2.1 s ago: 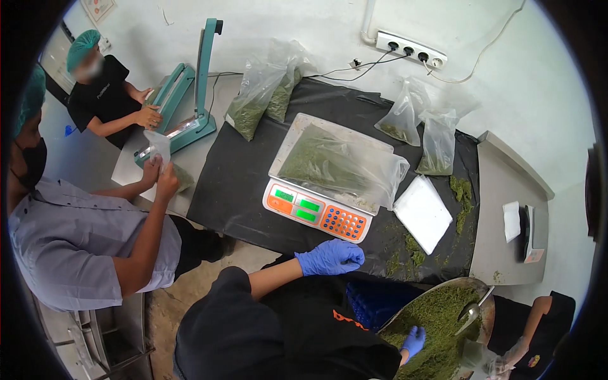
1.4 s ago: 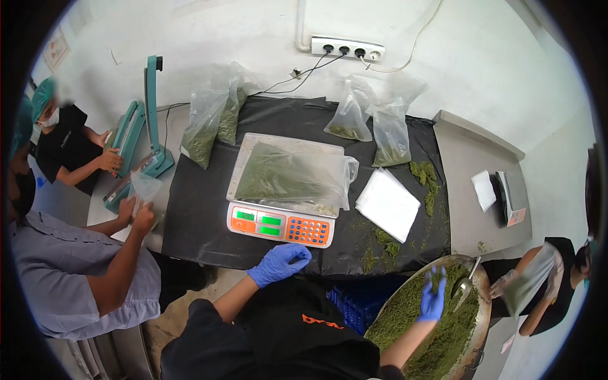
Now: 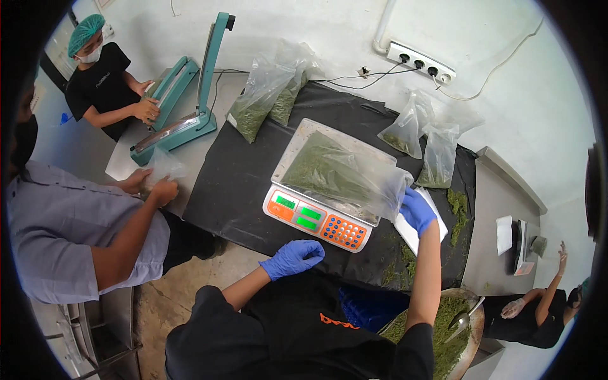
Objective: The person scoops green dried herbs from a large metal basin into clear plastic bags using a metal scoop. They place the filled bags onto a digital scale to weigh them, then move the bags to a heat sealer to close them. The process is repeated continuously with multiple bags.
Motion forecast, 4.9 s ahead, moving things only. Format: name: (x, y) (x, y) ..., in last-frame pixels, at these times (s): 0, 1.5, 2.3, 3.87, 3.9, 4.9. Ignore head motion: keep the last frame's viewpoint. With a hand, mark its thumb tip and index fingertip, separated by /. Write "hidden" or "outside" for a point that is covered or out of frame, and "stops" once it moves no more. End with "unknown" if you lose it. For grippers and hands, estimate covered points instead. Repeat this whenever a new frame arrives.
large clear bag of herbs: (340, 174) (275, 110) (264, 134) stops
clear plastic bag: hidden hidden (414, 223) (403, 273) (403, 286) (414, 321)
left hand: (321, 259)/(320, 255) (220, 44)/(224, 48) (414, 224)/(422, 213) (397, 248)/(398, 255) (396, 257)/(394, 265) (414, 293)/(424, 284)
right hand: (399, 191)/(391, 184) (388, 371)/(389, 374) outside (419, 298)/(422, 290) (429, 306)/(432, 298) (421, 305)/(435, 305)

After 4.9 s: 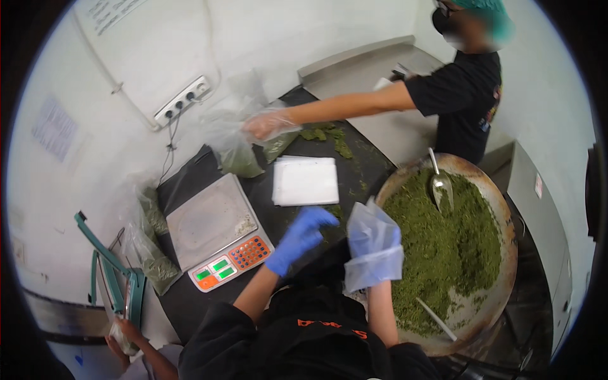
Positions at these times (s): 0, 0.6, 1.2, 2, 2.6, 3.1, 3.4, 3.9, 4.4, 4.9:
clear plastic bag: (372, 247) (391, 265) (374, 232) (364, 218) (361, 238) (343, 235) (351, 249) (391, 234) (417, 226) (439, 243)
small clear bag of herbs: (237, 150) (236, 150) (123, 207) (156, 269) hidden hidden hidden hidden hidden hidden
long-handled metal spatula: (432, 315) (432, 315) (432, 315) (432, 315) (429, 316) (440, 314) (466, 316) (453, 303) (474, 314) (482, 295)
left hand: (326, 237)/(331, 220) (231, 133)/(228, 135) (88, 209)/(94, 204) (346, 270)/(348, 229) (338, 211)/(351, 215) (325, 234)/(335, 228) (343, 249)/(343, 235) (386, 243)/(391, 208) (412, 238)/(420, 200) (443, 258)/(461, 224)
right hand: (359, 232)/(375, 216) (388, 247)/(400, 238) (366, 215)/(376, 205) (356, 215)/(371, 204) (442, 318)/(442, 325) (440, 303)/(438, 307) (467, 306)/(464, 308) (456, 288)/(453, 297) (482, 297)/(474, 310) (484, 278)/(479, 293)

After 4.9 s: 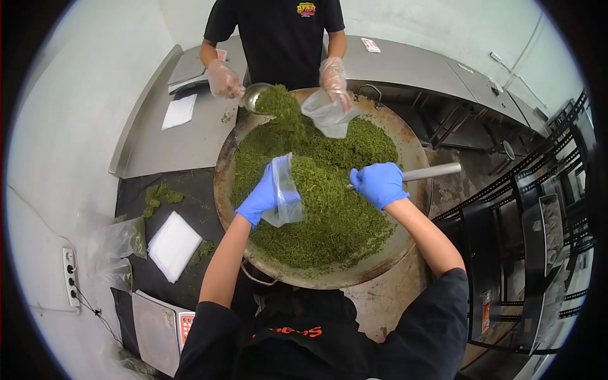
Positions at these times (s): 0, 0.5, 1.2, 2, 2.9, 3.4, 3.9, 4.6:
clear plastic bag: (283, 192) (294, 187) (277, 175) (285, 195) (309, 192) (277, 190) (282, 193) (289, 199)
long-handled metal spatula: (377, 180) (370, 153) (388, 206) (401, 167) (384, 123) (362, 192) (413, 155) (367, 218)
left hand: (299, 198)/(288, 156) (310, 199)/(289, 150) (286, 189)/(266, 149) (294, 203)/(277, 164) (319, 210)/(302, 164) (282, 208)/(262, 170) (289, 214)/(265, 166) (297, 224)/(273, 173)
right hand: (355, 172)/(370, 184) (345, 157)/(353, 160) (378, 209)/(381, 210) (385, 154)/(397, 168) (361, 126)/(366, 127) (350, 190)/(352, 194) (395, 147)/(409, 158) (349, 211)/(354, 213)

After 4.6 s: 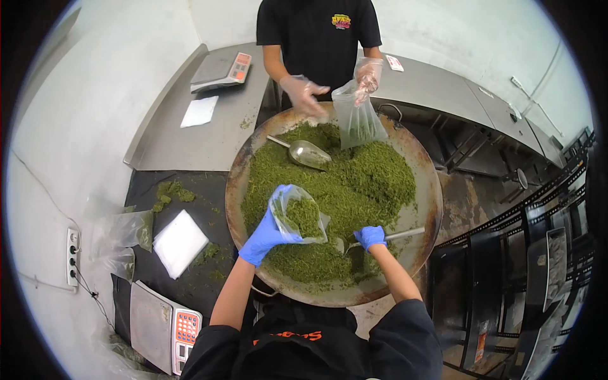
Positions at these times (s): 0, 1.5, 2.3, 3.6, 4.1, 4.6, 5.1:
clear plastic bag: (298, 215) (335, 218) (106, 329) (147, 335) (151, 327) stops
left hand: (304, 241)/(285, 187) (313, 198)/(308, 200) (98, 325)/(101, 327) (193, 344)/(196, 344) (193, 345)/(196, 345) (196, 341)/(199, 341) (199, 337)/(202, 339)
right hand: (357, 230)/(361, 232) (389, 187)/(393, 180) (100, 282)/(101, 279) (154, 323)/(144, 326) (151, 306)/(148, 306) (216, 238)/(212, 232) (195, 251)/(195, 252)

